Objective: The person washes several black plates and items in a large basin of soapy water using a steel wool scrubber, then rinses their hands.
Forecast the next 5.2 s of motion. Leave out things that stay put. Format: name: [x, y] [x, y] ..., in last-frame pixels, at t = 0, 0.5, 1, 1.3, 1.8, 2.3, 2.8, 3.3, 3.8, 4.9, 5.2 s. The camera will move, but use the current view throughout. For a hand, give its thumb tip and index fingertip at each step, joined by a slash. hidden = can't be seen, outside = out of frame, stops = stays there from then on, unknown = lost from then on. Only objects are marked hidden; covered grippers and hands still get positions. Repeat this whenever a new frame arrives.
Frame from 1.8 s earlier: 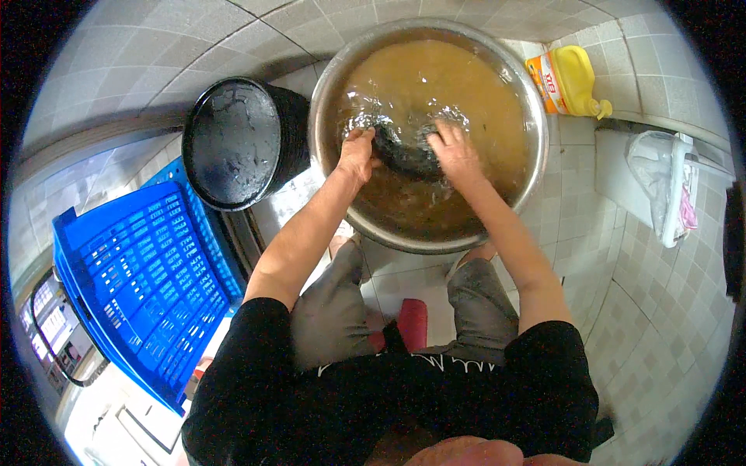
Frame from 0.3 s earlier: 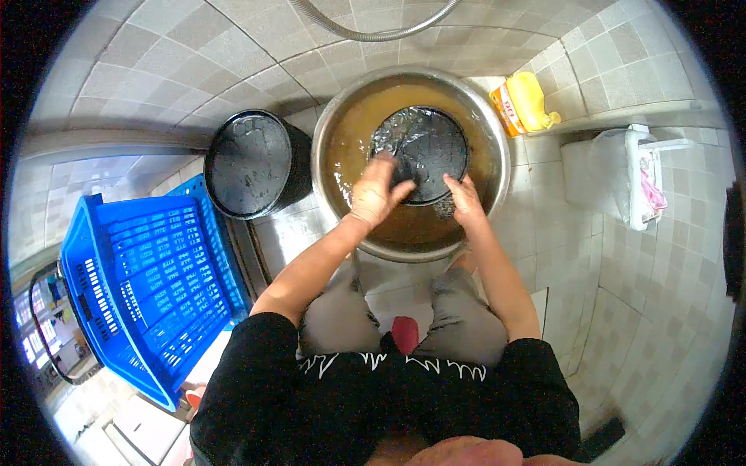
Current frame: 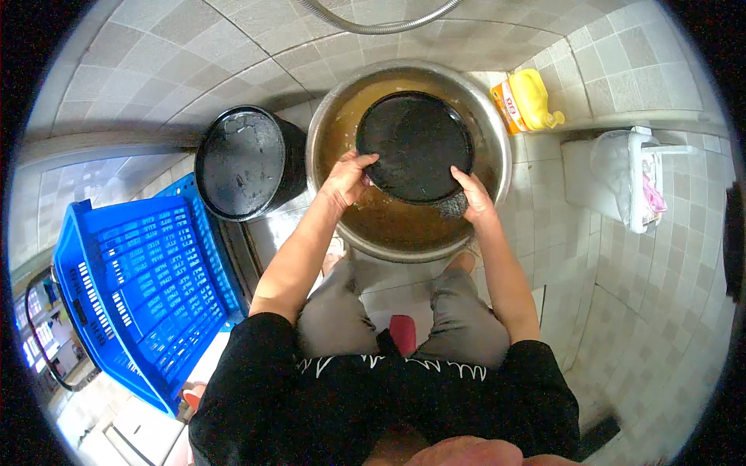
round black plate: [414, 147] [402, 159] [401, 159] [407, 168] [395, 154] [381, 163] [393, 130] [248, 139] [257, 152] [238, 160] [238, 160]
steel wool scrubber: [453, 205] [369, 159] [425, 131] [419, 119] [452, 158] [449, 163] [451, 152] [423, 166] [439, 177] [405, 188] [407, 188]
left hand: [380, 155]/[380, 145] [372, 173]/[374, 159] [377, 168]/[382, 156] [381, 168]/[385, 158] [366, 180]/[355, 158] [364, 163]/[361, 160] [373, 160]/[373, 148] [222, 170]/[221, 167] [239, 189]/[252, 200] [299, 165]/[263, 146] [298, 161]/[270, 144]
right hand: [456, 166]/[449, 167] [383, 162]/[378, 150] [423, 136]/[424, 122] [422, 119]/[418, 107] [455, 159]/[454, 147] [451, 161]/[449, 150] [455, 151]/[450, 134] [420, 161]/[413, 139] [432, 169]/[427, 149] [405, 187]/[398, 172] [405, 186]/[396, 170]

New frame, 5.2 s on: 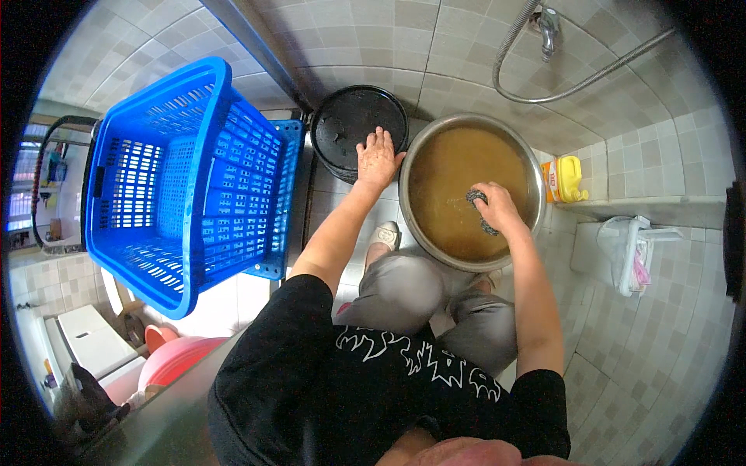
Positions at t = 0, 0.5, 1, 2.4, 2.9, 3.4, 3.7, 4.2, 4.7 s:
steel wool scrubber: [478, 203] [480, 198] [491, 200] hidden [459, 174] [453, 171] [445, 199] [463, 197] [462, 155]
left hand: [401, 154]/[386, 131] [433, 188]/[440, 167] [434, 191]/[427, 180] [446, 183]/[438, 177] [444, 191]/[444, 182] [442, 176]/[445, 185] [434, 171]/[428, 180] [440, 183]/[439, 176] [439, 193]/[440, 181]
right hand: [478, 200]/[475, 188] [480, 195]/[478, 183] [491, 207]/[494, 196] [481, 203]/[480, 193] [452, 194]/[450, 183] [459, 176]/[456, 168] [449, 208]/[444, 203] [463, 208]/[462, 198] [465, 167]/[462, 161]

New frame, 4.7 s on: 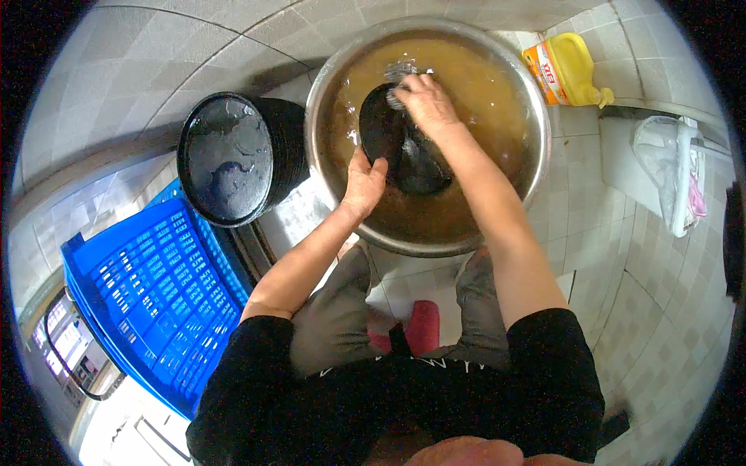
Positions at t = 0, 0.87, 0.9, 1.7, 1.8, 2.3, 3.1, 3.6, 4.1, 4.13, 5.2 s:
round black plate: [406, 139] [401, 139] [404, 140] [382, 143] [389, 137] [453, 97] [393, 123] [402, 139] [406, 142] [407, 143] [478, 87]
steel wool scrubber: [400, 87] [390, 101] [398, 98] [365, 116] [377, 102] [493, 115] [397, 123] [395, 132] [437, 126] [439, 126] [512, 92]
left hand: [385, 160]/[381, 140] [367, 138]/[366, 141] [368, 140]/[367, 142] [354, 131]/[355, 131] [353, 129]/[352, 128] [412, 104]/[418, 84] [373, 142]/[372, 133] [381, 151]/[378, 143] [381, 144]/[374, 143] [381, 144]/[374, 142] [394, 127]/[388, 116]
right hand: [411, 102]/[404, 95] [396, 109]/[391, 104] [405, 107]/[401, 101] [377, 120]/[372, 115] [391, 111]/[386, 106] [506, 104]/[509, 104] [404, 144]/[399, 136] [404, 146]/[399, 136] [440, 116]/[438, 106] [442, 121]/[441, 112] [499, 112]/[515, 93]

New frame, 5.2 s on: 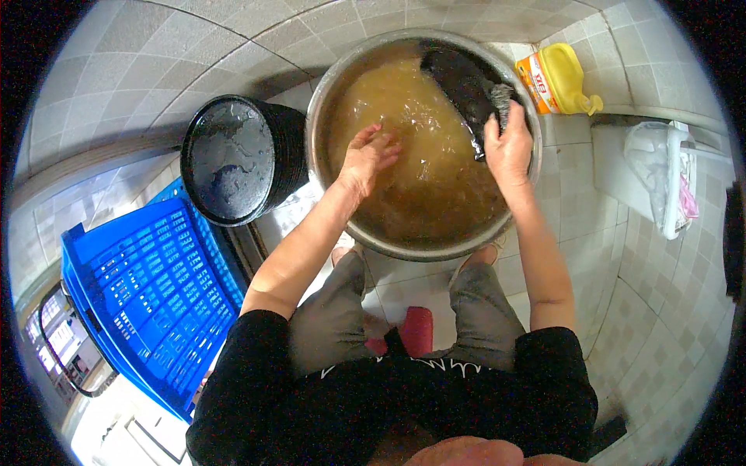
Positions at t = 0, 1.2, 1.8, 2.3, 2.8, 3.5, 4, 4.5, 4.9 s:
round black plate: [469, 96] [425, 166] [389, 144] [390, 153] [406, 160] [452, 148] [384, 164] [305, 118] [254, 137]
steel wool scrubber: [501, 100] [383, 122] [393, 161] [383, 148] [447, 150] [497, 151] [436, 149] [502, 138] [450, 163]
left hand: [389, 135]/[383, 124] [383, 176]/[382, 153] [366, 145]/[362, 149] [356, 138]/[365, 146] [380, 147]/[370, 147] [395, 161]/[402, 145] [341, 185]/[363, 163] [263, 136]/[258, 131] [237, 186]/[239, 169]
right hand: [489, 119]/[504, 101] [390, 151]/[382, 139] [400, 183]/[396, 168] [388, 176]/[382, 163] [446, 156]/[445, 151] [503, 158]/[501, 154] [458, 167]/[454, 148] [519, 149]/[516, 140] [474, 158]/[478, 139]

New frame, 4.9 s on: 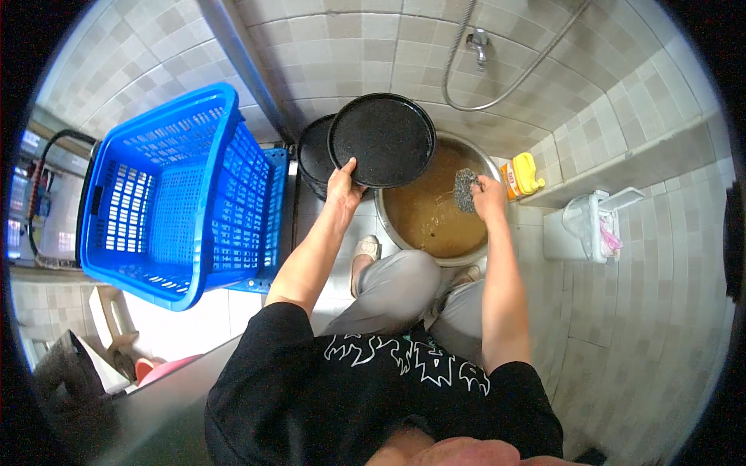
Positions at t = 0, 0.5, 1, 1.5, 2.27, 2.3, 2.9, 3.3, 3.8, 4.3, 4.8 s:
round black plate: [381, 140] [346, 151] [350, 153] [426, 166] [438, 216] [438, 217] [418, 209] [428, 204] [452, 177] [442, 195] [436, 196]
steel wool scrubber: [465, 190] [470, 196] [467, 192] [443, 142] [457, 215] [454, 217] [447, 204] [442, 195] [464, 210] [444, 180] [457, 192]
left hand: [358, 158]/[356, 153] [326, 171]/[323, 170] [327, 174]/[327, 172] [399, 173]/[401, 168] [417, 213]/[409, 204] [419, 212]/[410, 203] [407, 197]/[403, 210] [416, 201]/[411, 203] [433, 183]/[437, 174] [425, 193]/[426, 190] [420, 195]/[421, 194]
right hand: [478, 187]/[480, 181] [473, 189]/[476, 183] [471, 184]/[474, 178] [446, 157]/[447, 151] [461, 218]/[461, 220] [460, 219]/[460, 220] [429, 221]/[421, 212] [444, 200]/[439, 197] [467, 213]/[467, 206] [447, 189]/[449, 181] [461, 192]/[460, 189]

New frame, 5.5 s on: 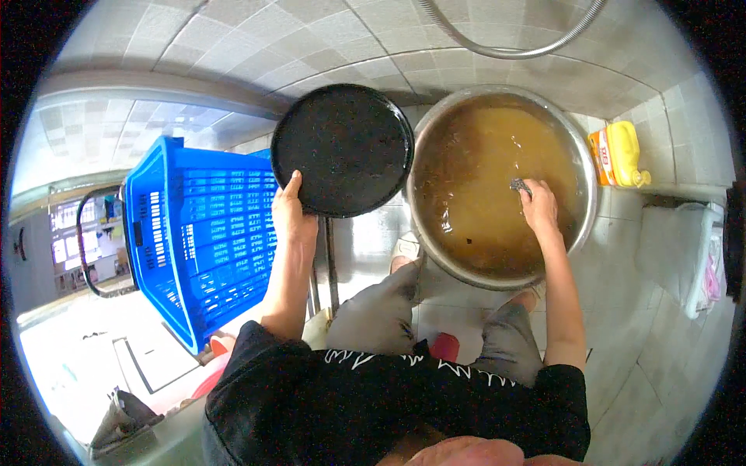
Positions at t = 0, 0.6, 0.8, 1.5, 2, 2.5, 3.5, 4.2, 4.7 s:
steel wool scrubber: [519, 186] [516, 204] [526, 197] [525, 202] [525, 203] hidden hidden hidden [477, 196]
left hand: [299, 172]/[302, 167] [312, 182]/[318, 205] [366, 200]/[360, 222] [367, 193]/[344, 170] [440, 218]/[442, 201] [469, 195]/[460, 187] [466, 188]/[462, 178] [477, 197]/[466, 188] [466, 182]/[458, 179]
right hand: [524, 191]/[527, 182] [517, 199]/[520, 190] [528, 195]/[532, 185] [528, 201]/[530, 193] [528, 204]/[531, 197] [510, 199]/[511, 191] [521, 226]/[521, 224] [520, 227]/[519, 225] [480, 184]/[479, 177]

